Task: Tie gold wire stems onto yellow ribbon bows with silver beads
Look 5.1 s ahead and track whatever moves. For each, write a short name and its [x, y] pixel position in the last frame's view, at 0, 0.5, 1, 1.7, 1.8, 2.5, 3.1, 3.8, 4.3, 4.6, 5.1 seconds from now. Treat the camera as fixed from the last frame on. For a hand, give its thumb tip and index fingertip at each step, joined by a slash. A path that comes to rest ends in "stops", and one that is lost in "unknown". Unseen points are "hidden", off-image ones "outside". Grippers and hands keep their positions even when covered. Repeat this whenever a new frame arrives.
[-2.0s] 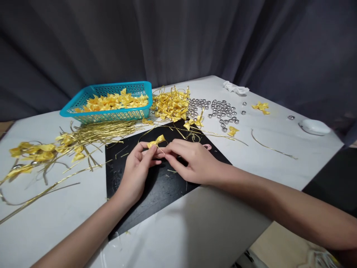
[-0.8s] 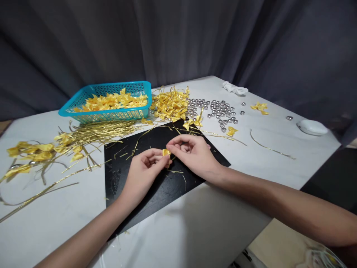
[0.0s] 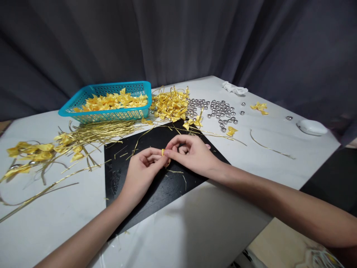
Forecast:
yellow ribbon bow: [163, 153] [166, 150] [162, 150] [167, 154] [168, 154] [166, 154] [167, 158] stops
left hand: [173, 153]/[168, 156] [173, 153]/[167, 153] [169, 150]/[167, 154] [172, 155]/[172, 157] [171, 154]/[172, 157] [167, 152]/[167, 155] [170, 157]/[169, 162] [169, 160]/[169, 164] [169, 158]/[169, 163] [166, 158]/[167, 161] [169, 157]/[166, 160]
right hand: [163, 152]/[167, 152] [168, 140]/[170, 142] [166, 147]/[167, 149] [162, 148]/[165, 150] [163, 146]/[165, 149] [168, 150]/[169, 151] [170, 152]/[162, 144] [170, 154]/[161, 151] [170, 154]/[161, 153] [170, 154]/[160, 156] [170, 154]/[166, 160]

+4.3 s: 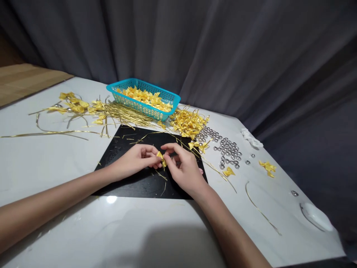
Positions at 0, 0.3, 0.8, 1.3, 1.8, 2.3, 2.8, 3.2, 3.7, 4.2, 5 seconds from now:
right hand: [166, 156]/[160, 151] [166, 156]/[157, 153] [166, 156]/[160, 159] [166, 156]/[162, 157] [166, 157]/[162, 159] [166, 157]/[164, 154] [164, 157]/[164, 158] stops

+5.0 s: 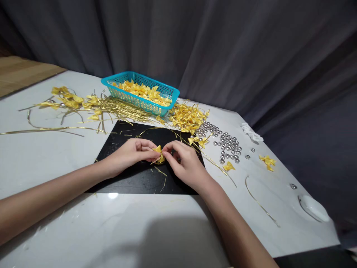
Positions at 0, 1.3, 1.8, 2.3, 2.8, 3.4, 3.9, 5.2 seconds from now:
left hand: [162, 155]/[160, 153] [162, 157]/[160, 158] [164, 160]/[161, 161] [163, 157]/[162, 158] [163, 158]/[161, 158] [161, 158]/[160, 159] stops

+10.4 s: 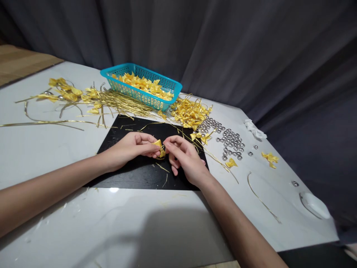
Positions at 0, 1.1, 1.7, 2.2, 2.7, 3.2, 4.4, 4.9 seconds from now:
yellow ribbon bow: [160, 148] [159, 150] [159, 149] [161, 150] [162, 153] [163, 159] [163, 166] [163, 164]
gold wire strand: [164, 148] [170, 142] [173, 141] [175, 141] [176, 143] [174, 143] [175, 145] [173, 147]
left hand: [162, 148]/[161, 150] [162, 149]/[160, 152] [162, 149]/[160, 152] [163, 150]/[162, 153] [164, 152]/[163, 155] [164, 155]/[165, 149] [164, 164]/[167, 159] [166, 162]/[165, 161]
right hand: [164, 142]/[165, 145] [182, 130]/[184, 134] [187, 128]/[190, 131] [190, 127]/[193, 131] [191, 125]/[192, 129] [187, 127]/[188, 131] [184, 129]/[186, 134] [183, 129]/[183, 134]

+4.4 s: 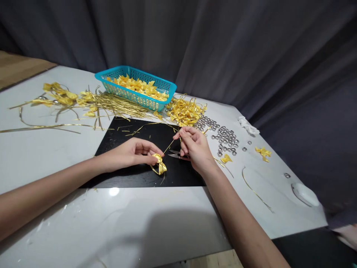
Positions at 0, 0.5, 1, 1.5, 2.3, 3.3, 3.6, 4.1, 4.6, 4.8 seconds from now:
gold wire strand: [171, 144] [169, 146] [167, 148] [160, 160] [158, 153] [158, 151] stops
pink-handled thread snips: [181, 156] [181, 156] [181, 156] [181, 157] [174, 164] [162, 169] stops
left hand: [161, 162]/[164, 157] [162, 160]/[162, 159] [162, 166]/[165, 158] [157, 164]/[164, 154] [154, 166]/[166, 147] [156, 165]/[167, 143] [156, 165]/[167, 142] stops
right hand: [179, 127]/[180, 133] [177, 127]/[178, 133] [172, 129]/[174, 136] [180, 159]/[180, 149] [175, 166]/[182, 181] [164, 165]/[171, 178] stops

